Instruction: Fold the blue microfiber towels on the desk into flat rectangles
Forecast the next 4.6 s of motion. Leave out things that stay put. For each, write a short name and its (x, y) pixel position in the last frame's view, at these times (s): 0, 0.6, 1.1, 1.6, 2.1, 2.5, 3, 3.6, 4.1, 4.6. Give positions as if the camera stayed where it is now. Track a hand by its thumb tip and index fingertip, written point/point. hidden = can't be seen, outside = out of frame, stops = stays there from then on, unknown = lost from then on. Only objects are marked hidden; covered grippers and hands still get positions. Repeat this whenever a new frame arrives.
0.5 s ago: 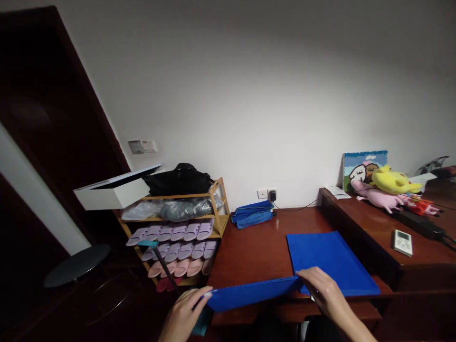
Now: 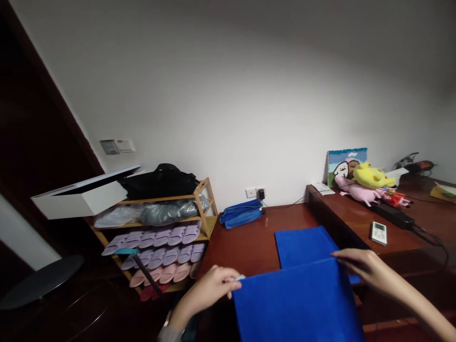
folded blue towel with white tag: (296, 304) (306, 211) (312, 251) (314, 253) (314, 251) (311, 251) (300, 228) (295, 213) (291, 212) (294, 215)
left hand: (242, 284)/(242, 287) (279, 216)/(280, 217) (288, 279)/(294, 278) (290, 281)/(293, 282) (301, 287)/(303, 269) (256, 275)/(258, 263) (227, 263)/(226, 254) (225, 264)/(226, 255) (226, 266)/(227, 255) (226, 270)/(227, 258)
right hand: (341, 261)/(331, 257) (345, 207)/(339, 203) (353, 273)/(348, 270) (350, 268)/(348, 266) (316, 281)/(311, 265) (312, 282)/(307, 268) (301, 249)/(299, 240) (298, 229)/(296, 222) (286, 231)/(284, 229) (253, 213)/(252, 211)

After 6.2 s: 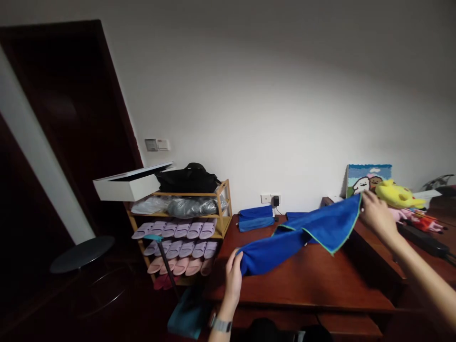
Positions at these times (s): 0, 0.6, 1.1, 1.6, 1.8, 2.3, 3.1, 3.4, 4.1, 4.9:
blue towel with green trim: (303, 234) (286, 286) (269, 310) (270, 307) (273, 303) (281, 296) (289, 269) (284, 220) (276, 271) (275, 270)
right hand: (355, 204)/(354, 194) (277, 298)/(281, 300) (311, 301)/(320, 304) (338, 332)/(345, 323) (340, 306)/(349, 309) (380, 301)/(383, 305) (347, 228)/(344, 228) (353, 221)/(348, 218) (352, 313)/(347, 311) (315, 273)/(314, 264)

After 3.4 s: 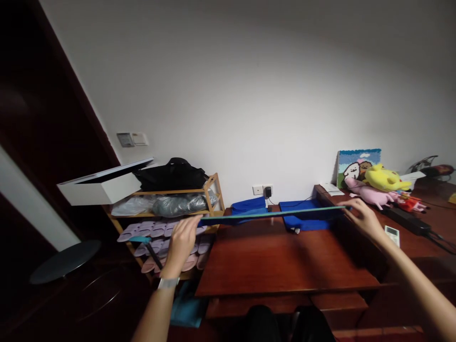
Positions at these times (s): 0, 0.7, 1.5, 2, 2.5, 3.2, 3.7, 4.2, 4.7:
blue towel with green trim: (272, 215) (268, 264) (268, 263) (269, 265) (269, 262) (268, 262) (269, 263) (273, 263) (268, 261)
left hand: (197, 225)/(204, 218) (207, 306)/(217, 303) (228, 271)/(229, 261) (238, 251)/(238, 243) (241, 243)/(240, 235) (238, 244)/(236, 236) (238, 243)/(236, 236) (236, 242)/(236, 235) (252, 257)/(252, 246)
right hand: (343, 211)/(338, 208) (341, 295)/(337, 293) (307, 260)/(306, 251) (288, 246)/(289, 237) (295, 242)/(297, 234) (286, 239)/(286, 232) (300, 238)/(301, 231) (308, 240)/(309, 234) (265, 252)/(266, 243)

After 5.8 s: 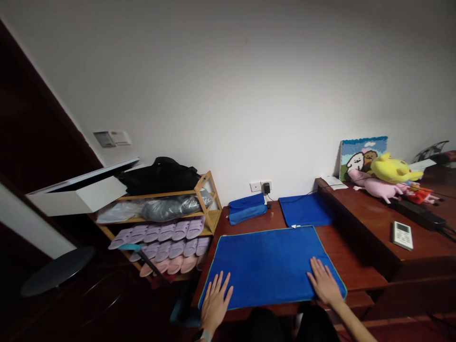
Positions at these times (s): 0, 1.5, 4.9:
blue towel with green trim: (270, 265) (271, 267) (242, 271)
left hand: (232, 287)/(230, 272) (208, 309)/(220, 283) (218, 314)/(218, 304)
right hand: (307, 275)/(308, 261) (336, 274)/(331, 268) (236, 223)/(233, 222)

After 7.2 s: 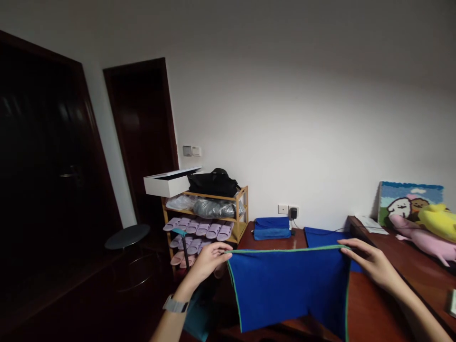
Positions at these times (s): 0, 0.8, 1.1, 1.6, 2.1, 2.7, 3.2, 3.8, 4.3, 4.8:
blue towel with green trim: (291, 285) (285, 294) (291, 293) (294, 288) (288, 286) (273, 263) (271, 276) (269, 278) (275, 276) (275, 272)
left hand: (233, 253)/(232, 250) (237, 252)/(236, 250) (234, 254)/(232, 252) (238, 246)/(236, 249) (228, 240)/(227, 240) (256, 253)/(257, 251) (258, 301)/(256, 290) (262, 301)/(262, 284) (271, 268)/(272, 258) (280, 257)/(280, 249)
right hand: (343, 251)/(337, 243) (350, 279)/(349, 282) (353, 283)/(349, 284) (358, 276)/(356, 274) (356, 274)/(357, 273) (292, 259)/(292, 257) (297, 289)/(293, 278) (299, 276)/(300, 266) (296, 262)/(299, 256) (292, 255)/(295, 249)

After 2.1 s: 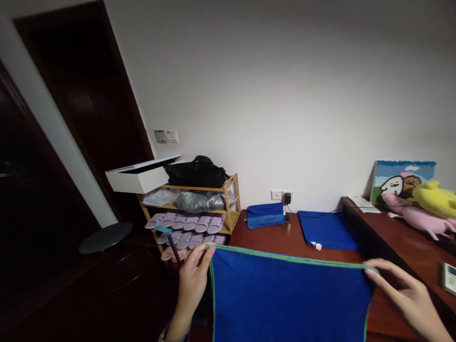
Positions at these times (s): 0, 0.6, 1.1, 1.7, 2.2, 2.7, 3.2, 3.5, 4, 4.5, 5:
blue towel with green trim: (289, 300) (268, 255) (266, 267) (264, 270) (270, 266) (270, 262) (272, 261) (273, 260) (274, 261) (270, 262) (269, 259)
left hand: (212, 249)/(212, 247) (249, 248)/(251, 244) (254, 296)/(252, 283) (259, 294)/(258, 277) (266, 260)/(266, 249) (275, 246)/(275, 238) (264, 239)/(261, 232) (265, 236)/(263, 230) (266, 240)/(264, 232) (258, 240)/(255, 232) (259, 238)/(256, 231)
right hand: (368, 276)/(366, 271) (288, 249)/(287, 246) (294, 278)/(289, 267) (295, 263)/(295, 253) (291, 250)/(294, 242) (287, 243)/(289, 236) (288, 240)/(290, 233) unknown

